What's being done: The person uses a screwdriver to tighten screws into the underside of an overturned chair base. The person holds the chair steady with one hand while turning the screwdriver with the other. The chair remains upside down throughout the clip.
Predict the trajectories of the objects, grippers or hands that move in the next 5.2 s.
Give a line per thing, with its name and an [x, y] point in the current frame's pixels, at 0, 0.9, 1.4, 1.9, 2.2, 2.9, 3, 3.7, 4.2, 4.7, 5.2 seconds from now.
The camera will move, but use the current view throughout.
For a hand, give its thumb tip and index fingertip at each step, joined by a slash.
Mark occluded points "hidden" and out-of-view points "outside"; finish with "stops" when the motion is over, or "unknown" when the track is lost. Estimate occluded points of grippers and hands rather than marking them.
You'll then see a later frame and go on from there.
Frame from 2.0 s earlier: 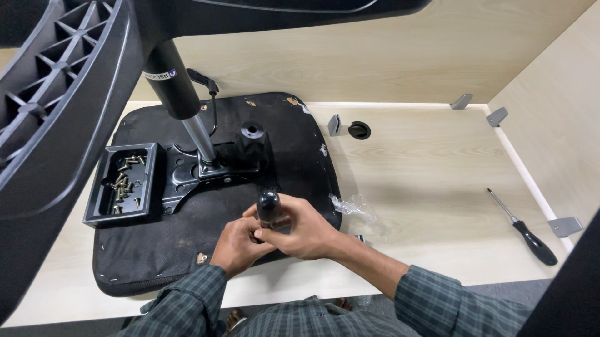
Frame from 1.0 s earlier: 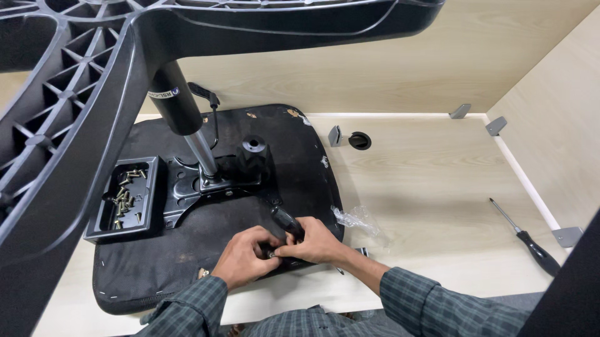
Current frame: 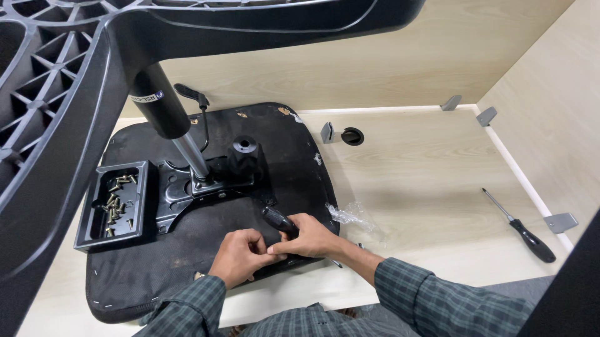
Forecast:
black-handled screwdriver: [294, 232] [288, 198] [271, 212] [270, 214] [253, 212] [265, 219] [265, 226] [287, 225] [293, 232] stops
left hand: [279, 258]/[261, 259] [274, 257]/[273, 252] [271, 256]/[272, 252] [270, 259]/[271, 253] [272, 256]/[266, 255] [271, 257]/[265, 257] [270, 257]/[263, 258] [274, 258]/[266, 246] [272, 257]/[272, 252] stops
right hand: [273, 252]/[291, 243] [272, 198]/[275, 204] [250, 227]/[266, 224] [250, 234]/[263, 221] [245, 235]/[249, 217] [251, 249]/[249, 224] [250, 251]/[252, 231] [270, 246]/[285, 239] [270, 253]/[289, 247] [274, 249]/[290, 240] [272, 247]/[290, 240]

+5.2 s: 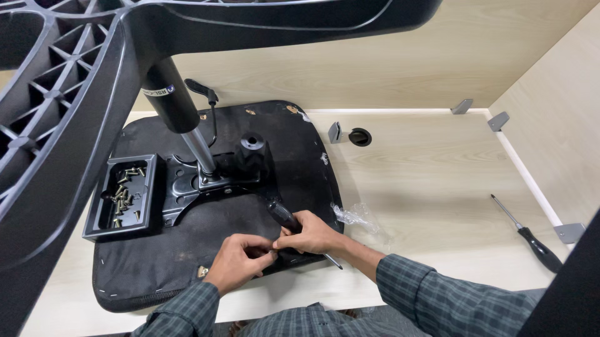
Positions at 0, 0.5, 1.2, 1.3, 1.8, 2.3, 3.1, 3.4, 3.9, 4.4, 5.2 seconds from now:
black-handled screwdriver: [298, 228] [298, 228] [291, 233] [290, 233] [290, 235] [290, 239] [292, 233] [293, 231] [290, 234] stops
left hand: [278, 254]/[275, 252] [275, 251]/[271, 253] [275, 248]/[268, 252] [275, 247]/[270, 251] [273, 254]/[268, 254] [275, 246]/[263, 259] [270, 255]/[273, 253] [273, 255]/[268, 251] [276, 246]/[269, 249] [271, 255]/[266, 248] [276, 246]/[264, 248]
right hand: [276, 245]/[294, 239] [282, 247]/[293, 239] [278, 253]/[292, 246] [277, 254]/[291, 248] [275, 255]/[289, 250] [275, 257]/[287, 250] [278, 258]/[292, 245] [278, 260]/[289, 244] [278, 260]/[286, 246] stops

